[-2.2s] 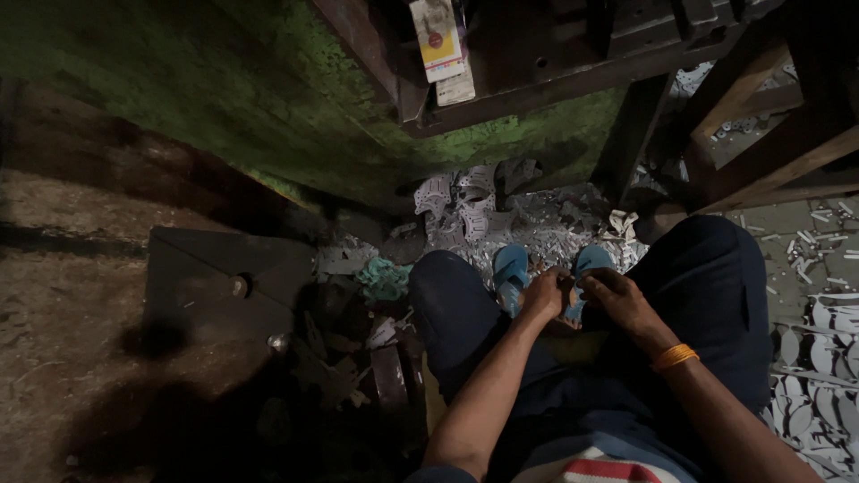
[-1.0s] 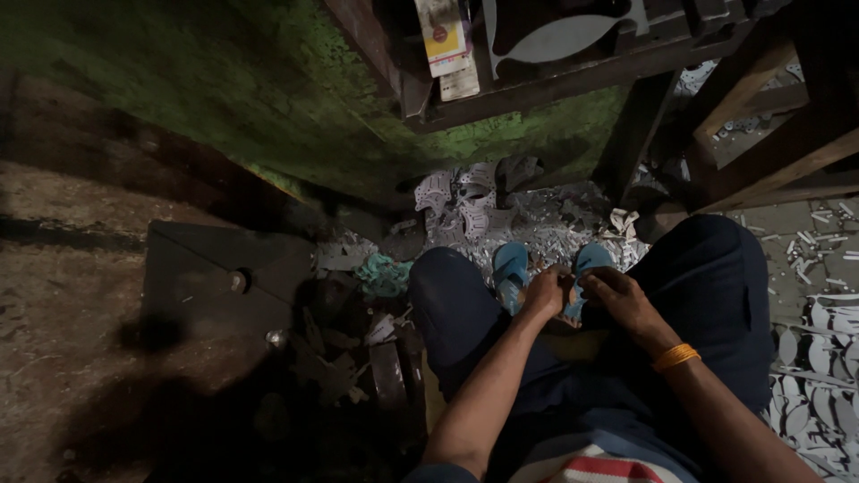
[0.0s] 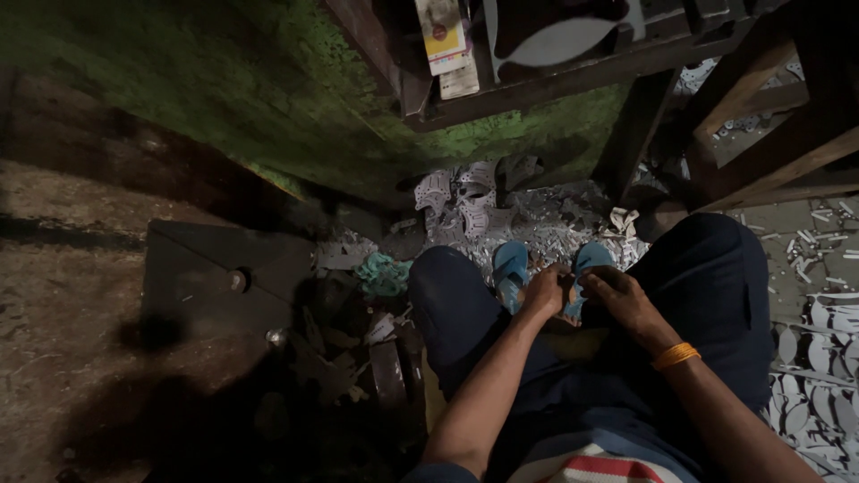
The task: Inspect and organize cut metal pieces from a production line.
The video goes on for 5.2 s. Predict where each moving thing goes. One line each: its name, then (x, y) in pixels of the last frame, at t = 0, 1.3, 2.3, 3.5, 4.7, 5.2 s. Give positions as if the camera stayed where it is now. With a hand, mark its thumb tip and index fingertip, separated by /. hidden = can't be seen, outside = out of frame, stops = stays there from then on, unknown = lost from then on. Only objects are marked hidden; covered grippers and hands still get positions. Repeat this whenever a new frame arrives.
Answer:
punched metal strip with leaf-shaped rungs: (562, 27) hidden (587, 43) (596, 13) (597, 112) (597, 112)
left hand: (570, 279)/(567, 272) (574, 274)/(569, 269) (577, 271)/(572, 267) (512, 38)/(527, 45) (528, 182)/(549, 184) (528, 185)/(548, 186)
right hand: (591, 277)/(584, 274) outside/(564, 5) (598, 176)/(583, 156) (608, 150)/(598, 124) (636, 311)/(616, 280) (630, 309)/(610, 281)

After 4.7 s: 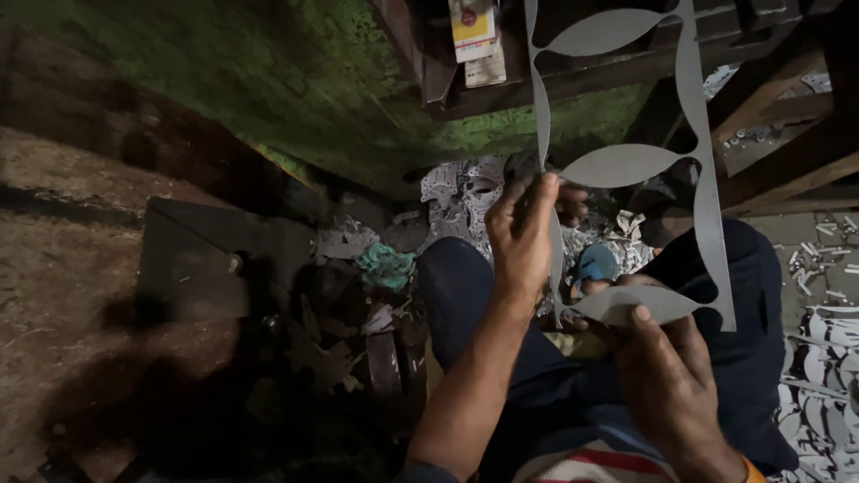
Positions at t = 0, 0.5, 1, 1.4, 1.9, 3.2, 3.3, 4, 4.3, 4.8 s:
punched metal strip with leaf-shaped rungs: (615, 114) (614, 114) (615, 113) (613, 113) (617, 106) (599, 135) (600, 136) stops
left hand: (546, 179)/(566, 183) (545, 182)/(566, 184) (546, 181)/(565, 184) (545, 181)/(564, 183) (542, 168)/(565, 169) (528, 288)/(556, 300) (528, 289)/(556, 299) (534, 290)/(561, 298) stops
right hand: (647, 314)/(627, 283) (641, 312)/(621, 284) (640, 311)/(622, 281) (640, 313)/(622, 281) (650, 322)/(637, 288) (634, 448)/(634, 411) stops

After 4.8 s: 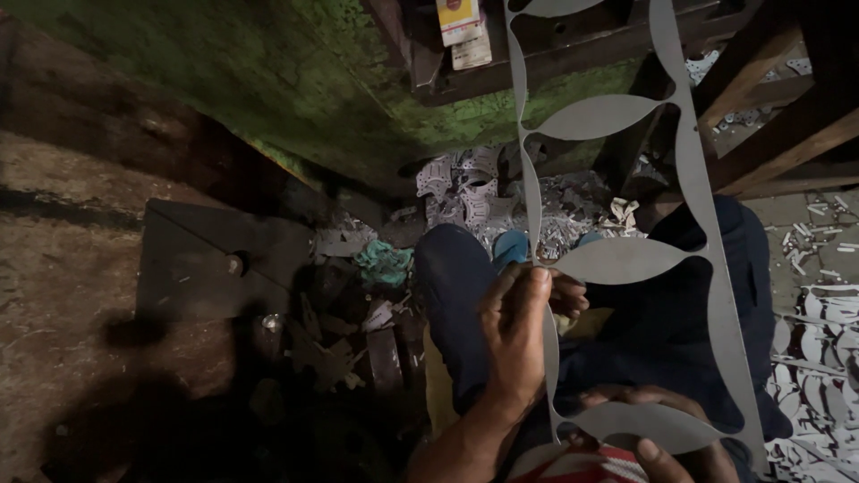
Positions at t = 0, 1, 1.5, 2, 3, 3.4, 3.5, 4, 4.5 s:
punched metal strip with leaf-shaped rungs: (601, 125) (588, 138) (637, 97) (549, 155) outside stops
left hand: (539, 271)/(564, 278) (520, 24)/(539, 7) (591, 85)/(607, 70) (697, 314)/(696, 279) (799, 260)/(800, 252) (546, 248)/(549, 255) (531, 259)/(535, 264) (511, 259)/(518, 262) (509, 255)/(519, 265)
right hand: (646, 430)/(637, 395) (638, 369)/(611, 355) (745, 374)/(720, 366) (758, 382)/(738, 375) (792, 405)/(765, 396) (744, 332)/(727, 329) (747, 307)/(731, 303) (566, 250)/(560, 248) (554, 260)/(554, 253)

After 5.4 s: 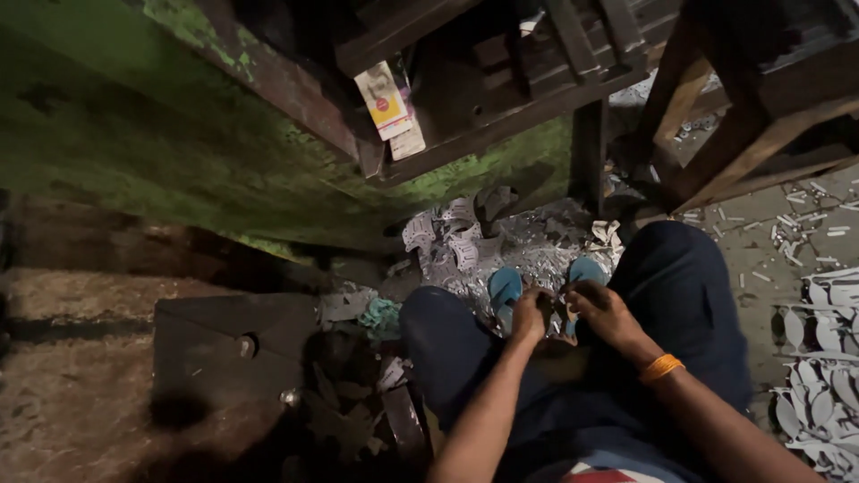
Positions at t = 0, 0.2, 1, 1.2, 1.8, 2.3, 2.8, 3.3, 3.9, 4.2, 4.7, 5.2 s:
punched metal strip with leaf-shaped rungs: hidden hidden (487, 64) (487, 64) (487, 64) (487, 64) (487, 64) (487, 64) (487, 64) (497, 82) (511, 78) (510, 81)
left hand: (540, 300)/(552, 293) (544, 298)/(554, 291) (554, 300)/(557, 295) (554, 299)/(557, 294) (554, 300)/(555, 293) (553, 298)/(557, 293) (551, 297)/(555, 292) (554, 296)/(558, 292) (554, 290)/(560, 290) stops
right hand: (572, 295)/(568, 289) (577, 296)/(573, 289) (581, 299)/(575, 291) (579, 299)/(574, 291) (578, 300)/(573, 292) (578, 299)/(574, 291) (579, 297)/(574, 289) (578, 297)/(573, 289) (554, 293)/(544, 281) (510, 189)/(491, 172) (536, 197)/(509, 178) (529, 206)/(511, 187)

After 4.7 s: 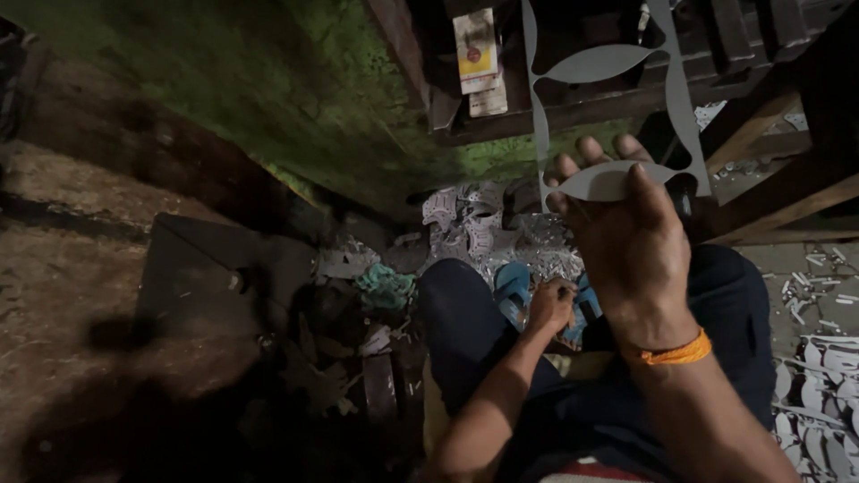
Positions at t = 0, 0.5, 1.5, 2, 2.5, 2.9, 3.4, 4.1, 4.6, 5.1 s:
punched metal strip with leaf-shaped rungs: (601, 63) (600, 66) (600, 64) (612, 90) (613, 127) (619, 128) (617, 133) (612, 139) (628, 143) (613, 157)
left hand: (571, 289)/(575, 290) (571, 288)/(575, 287) (573, 286)/(577, 286) (572, 286)/(576, 286) (564, 273)/(572, 283) (576, 279)/(579, 281) (526, 182)/(550, 182) (536, 44)/(543, 39) (543, 46)/(547, 41) (537, 127)/(547, 117)
right hand: (648, 168)/(622, 144) (635, 177)/(619, 154) (628, 176)/(617, 152) (652, 211)/(638, 180) (656, 304)/(636, 278) (642, 324)/(635, 287) (653, 315)/(633, 290) (659, 317)/(639, 290) (674, 383)/(665, 340) (668, 473)/(649, 451)

